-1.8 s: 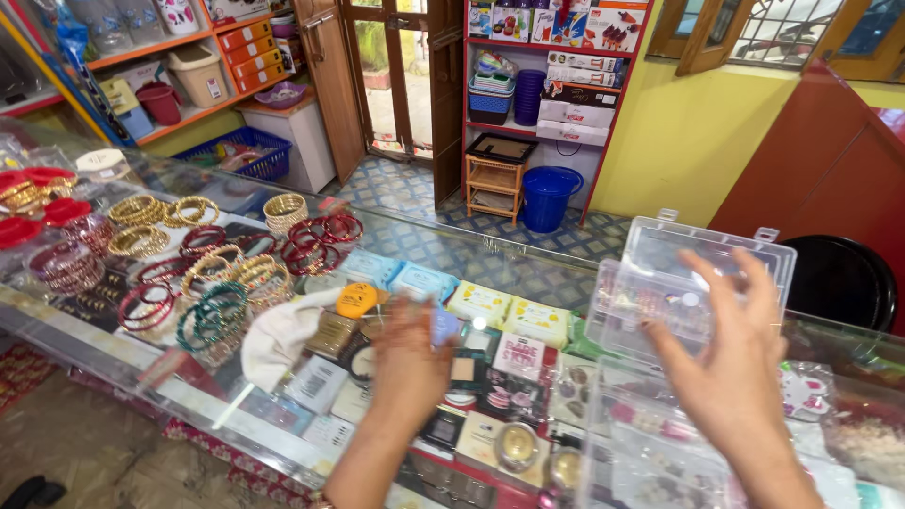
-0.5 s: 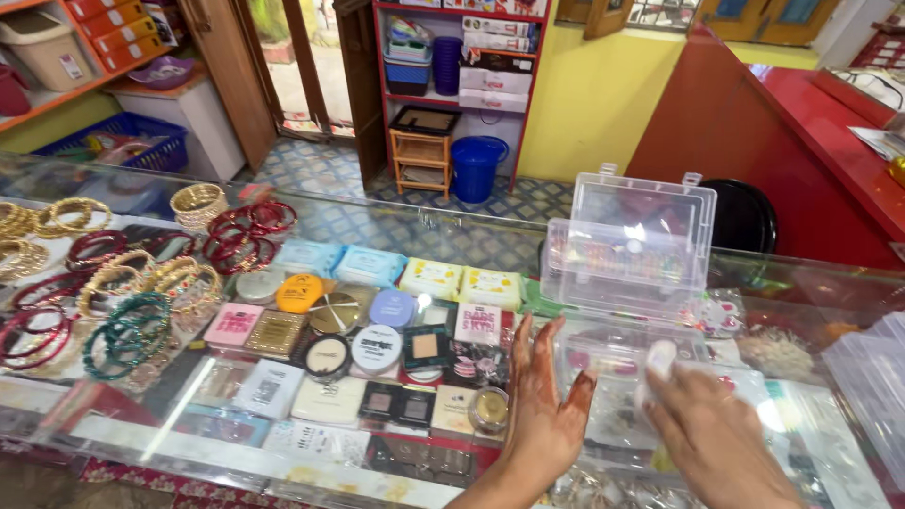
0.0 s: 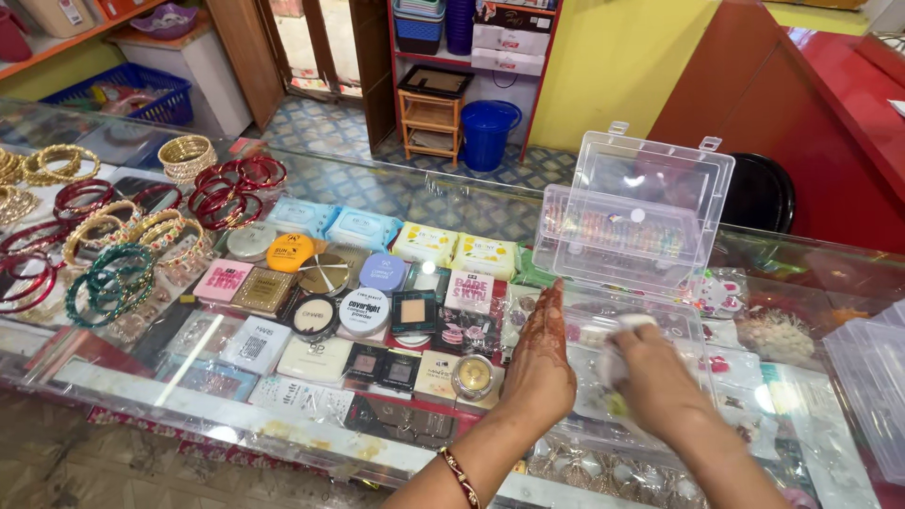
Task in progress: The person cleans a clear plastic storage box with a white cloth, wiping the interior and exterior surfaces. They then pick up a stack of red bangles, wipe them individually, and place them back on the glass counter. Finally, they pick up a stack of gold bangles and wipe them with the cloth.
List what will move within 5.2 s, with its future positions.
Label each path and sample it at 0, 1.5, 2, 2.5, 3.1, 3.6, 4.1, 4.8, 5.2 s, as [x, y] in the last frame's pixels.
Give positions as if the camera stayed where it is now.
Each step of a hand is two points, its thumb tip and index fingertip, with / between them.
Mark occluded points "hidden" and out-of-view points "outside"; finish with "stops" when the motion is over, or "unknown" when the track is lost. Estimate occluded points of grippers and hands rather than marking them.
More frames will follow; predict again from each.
clear plastic storage box with hinged lid: [622, 318] [620, 322] [616, 331] [615, 326] [618, 329] [605, 335] [614, 333] [615, 340] [613, 342]
white cloth with yellow patch: [618, 353] [547, 430] [589, 326] [590, 439] [626, 340] [578, 268] [572, 216] [607, 187] [568, 257]
left hand: [553, 344]/[552, 283] [536, 349]/[540, 286] [530, 364]/[540, 291] [530, 371]/[537, 294] [549, 352]/[526, 273] [542, 314]/[538, 258] [538, 316]/[540, 256] [543, 327]/[543, 258] [549, 321]/[545, 260]
right hand: [619, 383]/[613, 336] [571, 431]/[540, 400] [615, 367]/[587, 329] [624, 457]/[595, 441] [652, 363]/[624, 346] [611, 330]/[579, 283] [579, 266]/[571, 216] [577, 234]/[599, 188] [600, 310]/[563, 272]

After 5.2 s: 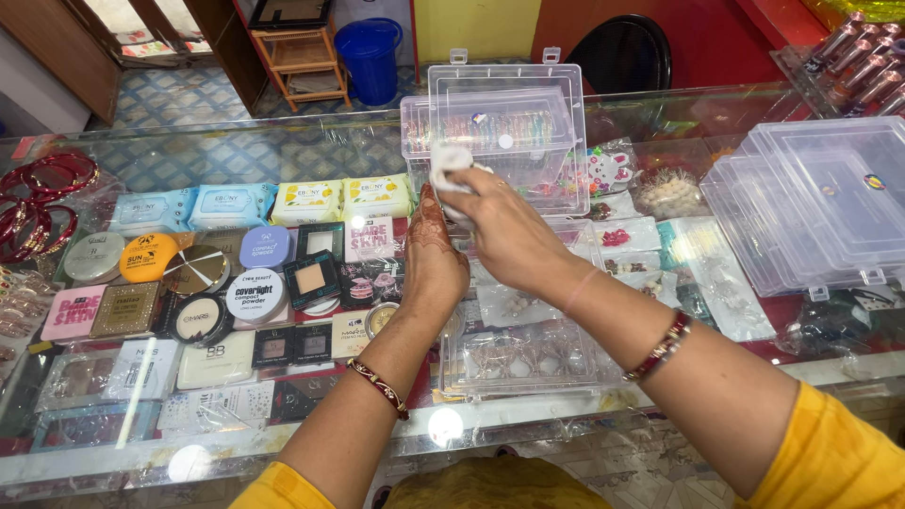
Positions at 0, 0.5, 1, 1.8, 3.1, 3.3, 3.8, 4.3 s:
clear plastic storage box with hinged lid: [516, 247] [517, 248] [510, 248] [510, 243] [497, 267] [486, 277] [505, 270] [490, 286]
white cloth with yellow patch: [451, 173] [551, 187] [537, 242] [472, 363] [446, 234] [468, 208] [426, 264] [608, 263]
left hand: [451, 244]/[430, 182] [449, 238]/[432, 178] [450, 246]/[429, 181] [442, 239]/[421, 181] [423, 299]/[406, 240] [435, 305]/[407, 237] [423, 287]/[412, 227] [388, 241]/[410, 232]
right hand: [492, 219]/[445, 190] [575, 217]/[550, 208] [554, 294]/[534, 250] [501, 376]/[492, 384] [434, 289]/[429, 235] [457, 226]/[454, 181] [420, 329]/[425, 269] [621, 247]/[599, 217]

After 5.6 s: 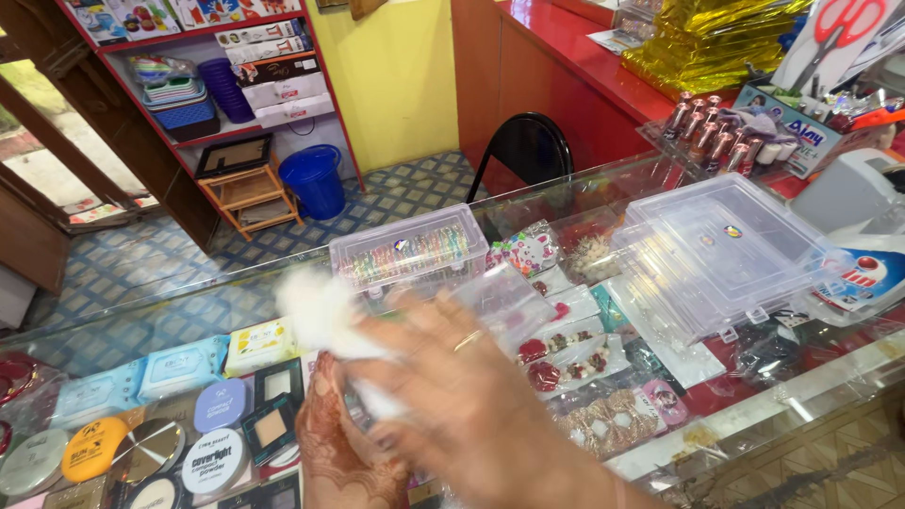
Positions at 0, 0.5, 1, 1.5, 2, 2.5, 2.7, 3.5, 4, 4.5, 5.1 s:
clear plastic storage box with hinged lid: [460, 346] [443, 350] [415, 399] [380, 424] [419, 397] [407, 412] [420, 423] [384, 414] [390, 369] [387, 383] [425, 364]
white cloth with yellow patch: [332, 325] [349, 352] [477, 302] [446, 346] [509, 338] [475, 345] [448, 331] [512, 382] [496, 382] [502, 350] [518, 362]
left hand: [436, 411]/[357, 338] [432, 431]/[362, 358] [420, 458]/[369, 364] [460, 425]/[419, 334] [408, 451]/[335, 376] [444, 452]/[410, 329] [432, 446]/[410, 358] [298, 417]/[279, 374] [326, 398]/[278, 374] [282, 380]/[248, 346] [368, 414]/[347, 392]
right hand: [409, 410]/[385, 354] [401, 399]/[381, 357] [480, 317]/[463, 292] [460, 370]/[439, 307] [509, 317]/[483, 302] [500, 320]/[470, 283] [501, 337]/[471, 295] [500, 342]/[463, 301] [494, 376]/[485, 332] [491, 351]/[484, 308] [504, 366]/[505, 351]

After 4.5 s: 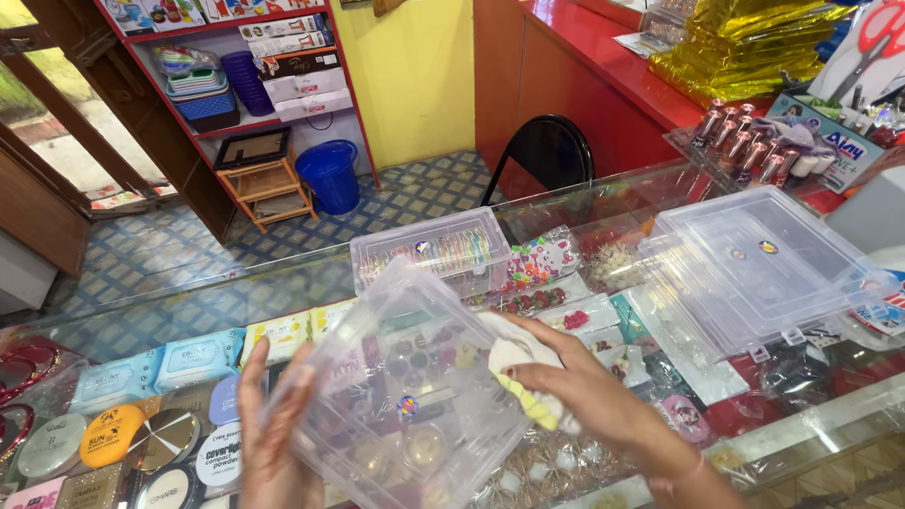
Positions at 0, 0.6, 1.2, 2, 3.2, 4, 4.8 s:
clear plastic storage box with hinged lid: [407, 399] [444, 377] [457, 378] [477, 381] [452, 323] [498, 318] [498, 318]
white cloth with yellow patch: [526, 368] [542, 380] [533, 388] [546, 300] [582, 304] [620, 327] [620, 327]
left hand: [298, 388]/[263, 350] [381, 423]/[360, 399] [458, 488]/[424, 377] [391, 383]/[370, 307] [396, 290]/[349, 262] [381, 374]/[373, 387] outside
right hand: [514, 367]/[505, 321] [526, 382]/[526, 366] [561, 431]/[536, 401] [553, 336]/[565, 306] [566, 310]/[579, 289] [473, 354]/[484, 353] outside

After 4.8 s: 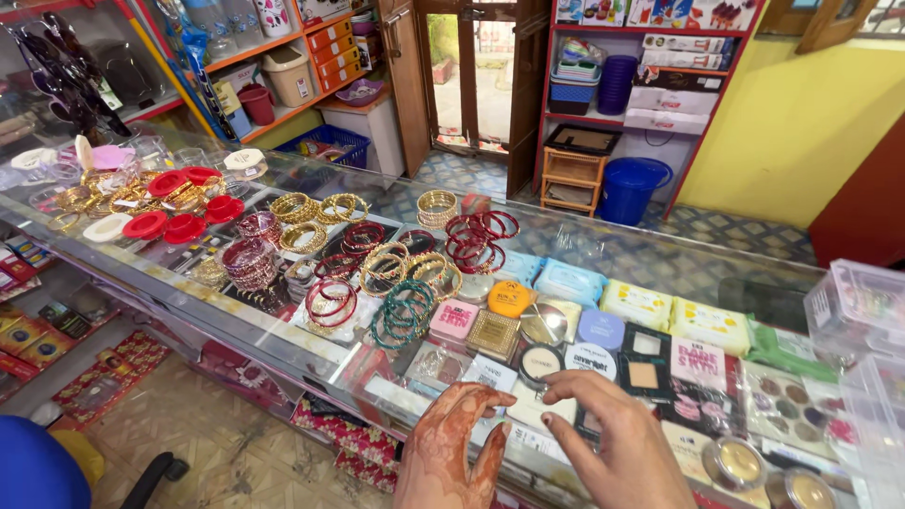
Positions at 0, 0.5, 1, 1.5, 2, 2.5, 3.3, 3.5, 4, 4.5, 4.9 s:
stack of red bangles: [475, 254] [475, 254] [475, 254] [464, 250] [484, 272] [517, 308] [511, 311] [522, 318] [506, 320] [483, 319] [516, 312]
left hand: [501, 429]/[507, 397] [488, 377]/[492, 348] [445, 337]/[455, 313] [387, 306]/[403, 280] [406, 304]/[421, 280] [459, 322]/[474, 267] [513, 326]/[522, 296] [520, 339]/[526, 296] [508, 337]/[515, 302] [480, 336]/[484, 289] [477, 327]/[485, 291]
right hand: [551, 419]/[554, 399] [506, 358]/[501, 336] [477, 328]/[478, 304] [464, 273]/[455, 245] [479, 291]/[480, 285] [507, 327]/[509, 314] [498, 332]/[498, 327] [508, 342]/[503, 324] [488, 344]/[488, 334] [470, 341]/[467, 332] [517, 333]/[509, 326]

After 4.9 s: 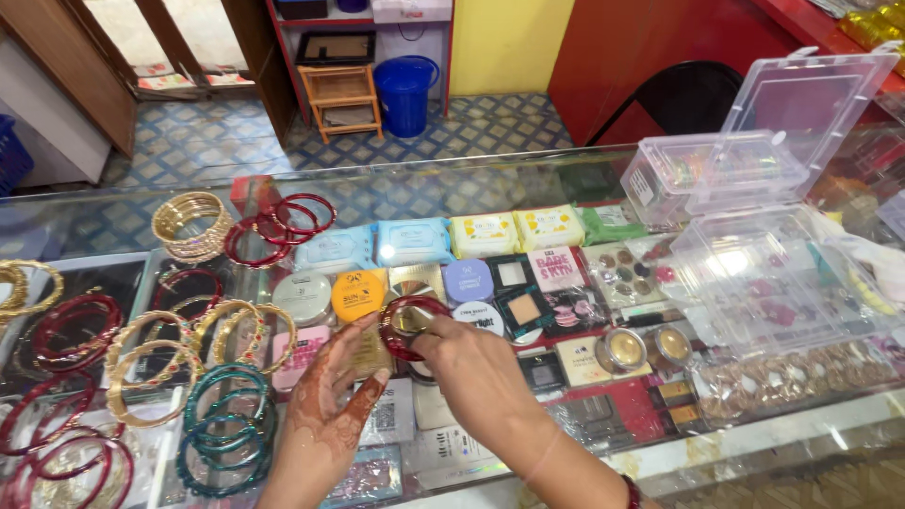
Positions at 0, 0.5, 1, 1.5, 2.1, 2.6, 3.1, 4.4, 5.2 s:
stack of red bangles: [416, 328] [381, 323] [383, 331] stops
small clear plastic bag: hidden hidden hidden hidden hidden hidden hidden outside [381, 422]
left hand: [383, 381]/[368, 324] [384, 402]/[377, 323] [446, 401]/[449, 348] outside/[431, 463] outside outside/[362, 500] [389, 502]/[382, 446] outside [447, 448]/[402, 383]
right hand: [437, 362]/[422, 356] [436, 385]/[403, 354] [501, 376]/[485, 352] outside/[458, 487] outside outside [444, 498]/[430, 468] outside [475, 426]/[473, 409]

